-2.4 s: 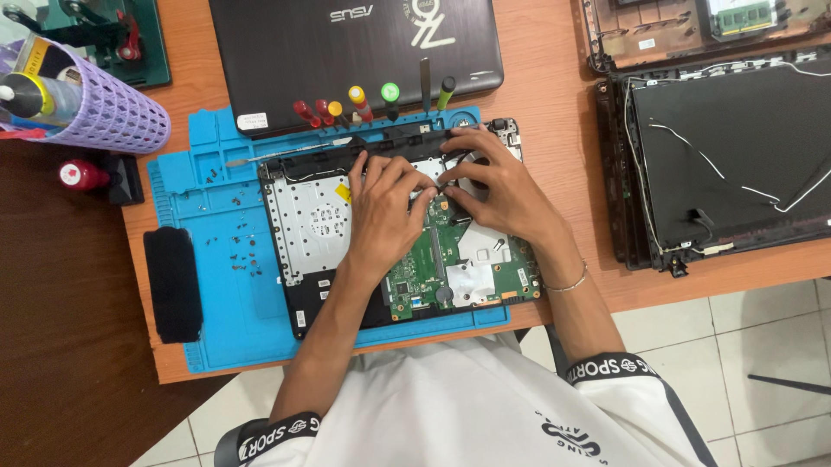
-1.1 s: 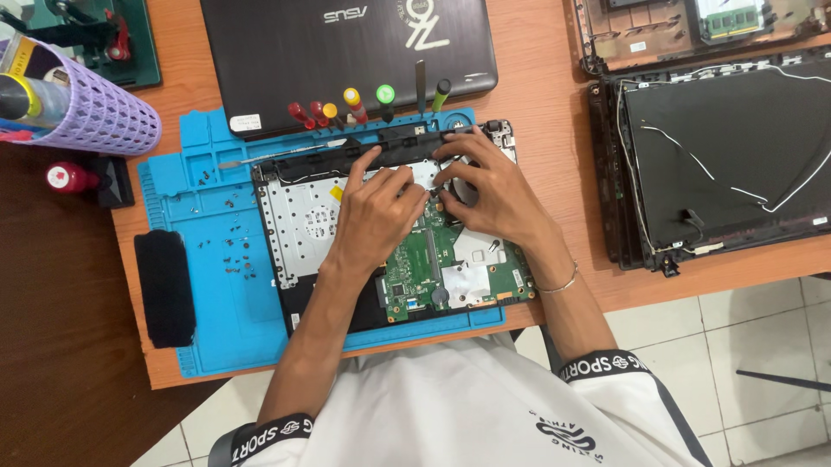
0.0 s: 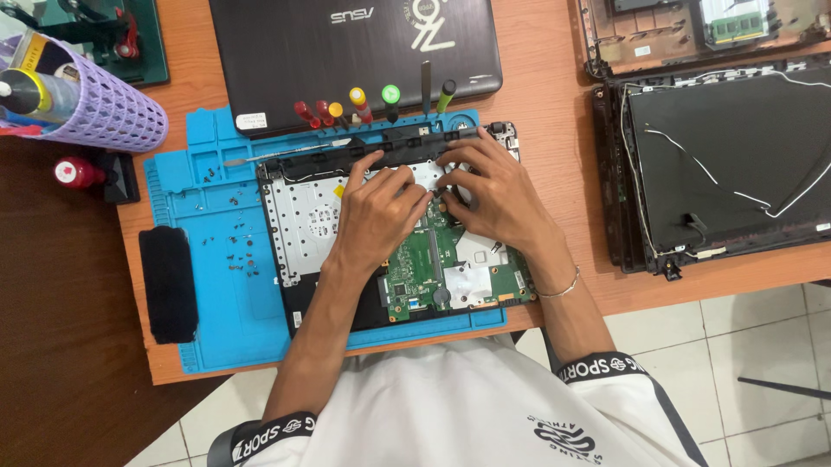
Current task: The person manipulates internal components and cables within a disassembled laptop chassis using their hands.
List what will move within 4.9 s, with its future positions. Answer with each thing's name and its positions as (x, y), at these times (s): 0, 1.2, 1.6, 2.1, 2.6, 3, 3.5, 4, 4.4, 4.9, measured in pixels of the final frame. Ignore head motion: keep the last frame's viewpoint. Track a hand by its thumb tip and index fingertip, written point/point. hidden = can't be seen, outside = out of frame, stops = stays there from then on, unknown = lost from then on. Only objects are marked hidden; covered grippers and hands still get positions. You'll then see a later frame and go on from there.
left hand: (428, 197)/(418, 198) (428, 196)/(418, 199) (428, 198)/(418, 199) (427, 198)/(417, 201) (427, 198)/(417, 201) (427, 197)/(419, 200) (428, 198)/(420, 200) (426, 197)/(419, 196) (385, 175)/(386, 165) (403, 180)/(401, 175)
right hand: (447, 197)/(442, 186) (446, 195)/(442, 186) (446, 196)/(442, 187) (446, 197)/(441, 187) (446, 198)/(443, 188) (447, 197)/(442, 187) (446, 196)/(443, 186) (446, 197)/(441, 185) (445, 199)/(440, 184) (472, 189)/(471, 153)

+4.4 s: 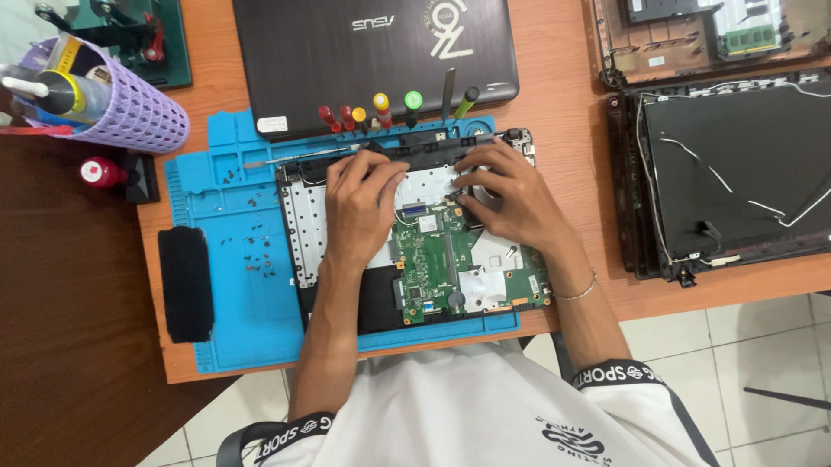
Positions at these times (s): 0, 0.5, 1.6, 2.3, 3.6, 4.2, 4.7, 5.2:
left hand: (402, 178)/(403, 168) (420, 183)/(418, 178) (449, 184)/(447, 175) (462, 172)/(457, 158) (482, 156)/(475, 150) (491, 159)/(488, 159) (482, 163)/(476, 157) (466, 186)/(466, 162)
right hand: (460, 202)/(456, 188) (487, 193)/(488, 158) (521, 165)/(521, 139) (532, 156)/(527, 134) (535, 152)/(531, 130) (535, 154)/(533, 131) (535, 156)/(537, 143) (535, 156)/(539, 144)

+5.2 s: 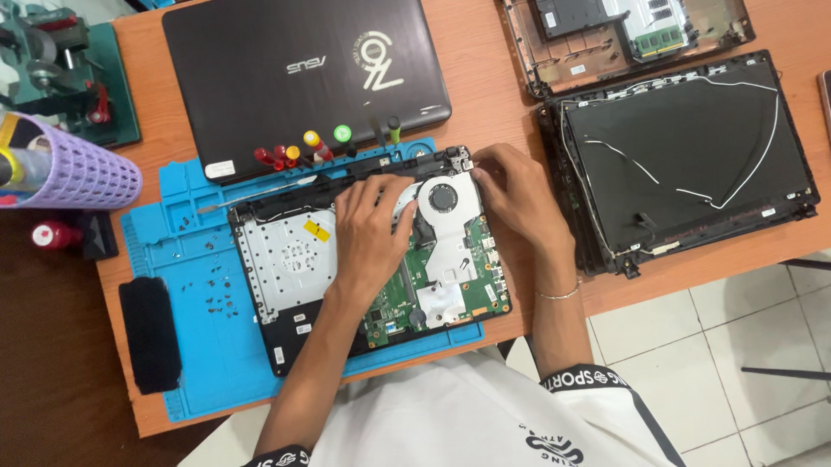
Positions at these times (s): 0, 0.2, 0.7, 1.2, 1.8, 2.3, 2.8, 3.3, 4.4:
left hand: (412, 207)/(408, 184) (390, 233)/(386, 215) (363, 328)/(342, 288) (376, 348)/(347, 307) (391, 345)/(356, 310) (391, 346)/(355, 310) (386, 340)/(354, 311) (390, 342)/(354, 308) (394, 344)/(369, 331)
right hand: (474, 171)/(476, 159) (472, 189)/(472, 163) (400, 345)/(386, 288) (404, 337)/(392, 296) (497, 271)/(506, 241) (534, 253)/(512, 264) (539, 259)/(512, 248) (532, 263)/(516, 245) (501, 253)/(500, 232)

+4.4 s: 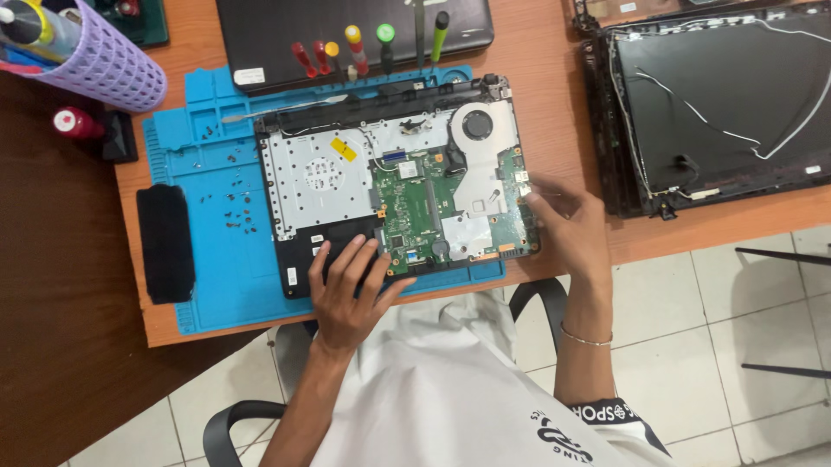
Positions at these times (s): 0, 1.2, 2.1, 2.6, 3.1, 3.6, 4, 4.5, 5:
open laptop chassis with green motherboard: (396, 185) (396, 185) (392, 167) (390, 151) (397, 168) (403, 184) (397, 182) stops
left hand: (410, 280)/(388, 259) (422, 274)/(421, 244) (414, 240)/(405, 202) (403, 172)/(389, 136) (423, 244)/(412, 199) (426, 271)/(422, 245) (422, 271)/(414, 249) (422, 274)/(412, 245) (276, 220)/(254, 197)
right hand: (529, 196)/(529, 176) (524, 247)/(521, 196) (511, 249)/(520, 209) (508, 248)/(518, 192) (524, 238)/(534, 202) (549, 193)/(540, 172) (528, 196)/(533, 175) (524, 193)/(528, 171) (514, 175)/(517, 147)

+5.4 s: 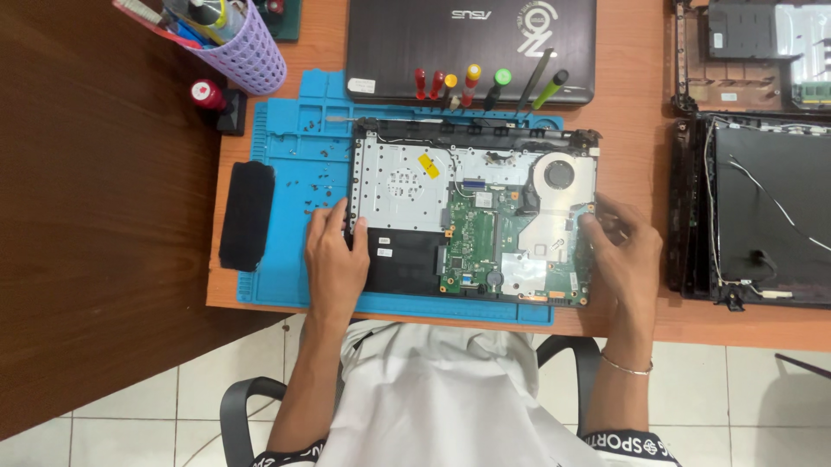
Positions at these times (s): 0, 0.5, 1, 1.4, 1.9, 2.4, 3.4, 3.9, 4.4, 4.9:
left hand: (361, 220)/(345, 200) (369, 221)/(352, 208) (443, 197)/(444, 181) (563, 152)/(568, 131) (584, 148)/(577, 140) (583, 147)/(579, 137) (581, 130)/(571, 132) (581, 130)/(572, 132) (525, 158)/(532, 144) (516, 165)/(513, 155)
right hand: (586, 220)/(599, 195) (587, 224)/(599, 200) (603, 171)/(608, 146) (593, 150)/(591, 135) (590, 145)/(589, 135) (590, 147)/(589, 139) (590, 134)/(588, 140) (591, 136)/(590, 138) (596, 156)/(598, 151) (592, 170)/(593, 158)

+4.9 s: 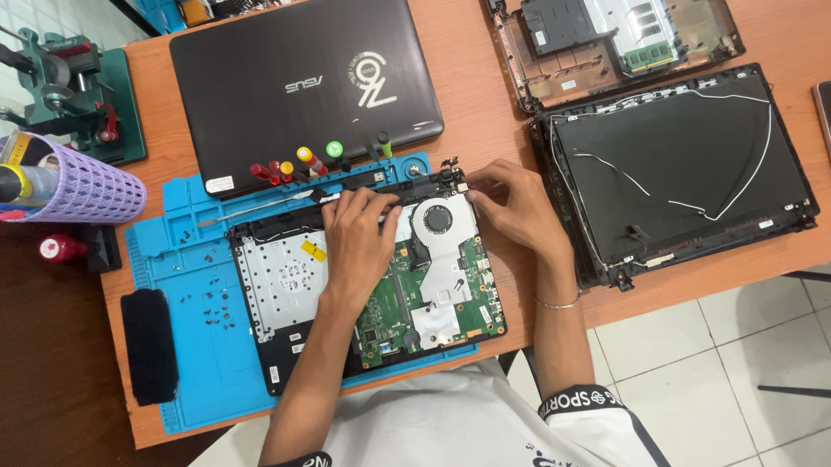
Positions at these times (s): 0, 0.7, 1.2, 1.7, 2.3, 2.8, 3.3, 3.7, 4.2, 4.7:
short black power jack cable: (431, 193) (434, 191) (435, 191) (433, 191) (435, 187) (438, 176) (511, 98) (606, 17) outside outside
left hand: (399, 211)/(394, 202) (409, 200)/(405, 194) (408, 199)/(405, 193) (399, 203)/(397, 194) (388, 207)/(399, 199) (404, 214)/(402, 189) (467, 167)/(463, 148) (542, 86)/(539, 74) (559, 65)/(558, 52) (553, 48)/(560, 39)
right hand: (469, 193)/(467, 180) (469, 191)/(468, 181) (465, 193)/(467, 180) (467, 189)/(466, 176) (472, 183)/(471, 170) (475, 167)/(475, 155) (541, 104)/(541, 89) (624, 33)/(624, 23) (664, 29)/(640, 9) (652, 34)/(647, 11)

